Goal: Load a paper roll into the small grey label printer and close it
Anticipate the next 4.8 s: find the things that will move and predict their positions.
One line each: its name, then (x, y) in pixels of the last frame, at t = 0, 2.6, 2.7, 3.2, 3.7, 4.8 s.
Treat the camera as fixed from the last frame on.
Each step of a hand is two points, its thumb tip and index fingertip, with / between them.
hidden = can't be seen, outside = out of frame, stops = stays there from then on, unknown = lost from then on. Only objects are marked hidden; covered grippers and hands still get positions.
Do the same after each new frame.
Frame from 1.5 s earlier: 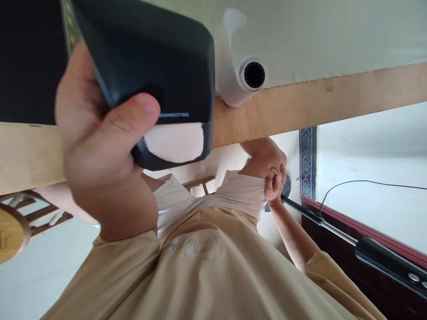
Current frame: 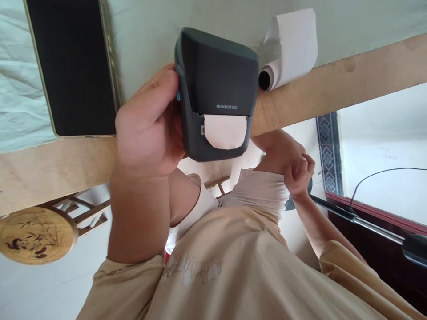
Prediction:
white paper roll with wide black core: (284, 64) (284, 64) (284, 64) (284, 64) (336, 89) hidden
white paper roll with narrow core: hidden hidden (369, 46) (342, 49) stops

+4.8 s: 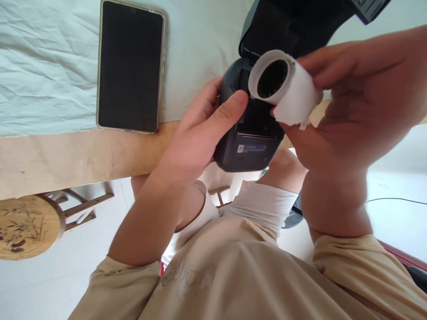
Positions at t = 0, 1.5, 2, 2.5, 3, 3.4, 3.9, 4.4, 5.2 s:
small grey label printer: (257, 111) (254, 106) (254, 105) (257, 103) (256, 103) (259, 109) (257, 111) (257, 113) (261, 95)
white paper roll with wide black core: hidden (269, 98) (265, 112) (261, 129) (260, 128) (259, 154) (261, 152) (265, 153) (262, 126)
left hand: (247, 83)/(256, 82) (246, 88)/(255, 85) (247, 86)/(253, 85) (260, 136)/(236, 69) (262, 134)/(234, 61) (264, 133)/(231, 62) (256, 116)/(240, 69) (233, 87)/(227, 62) (240, 86)/(231, 47)

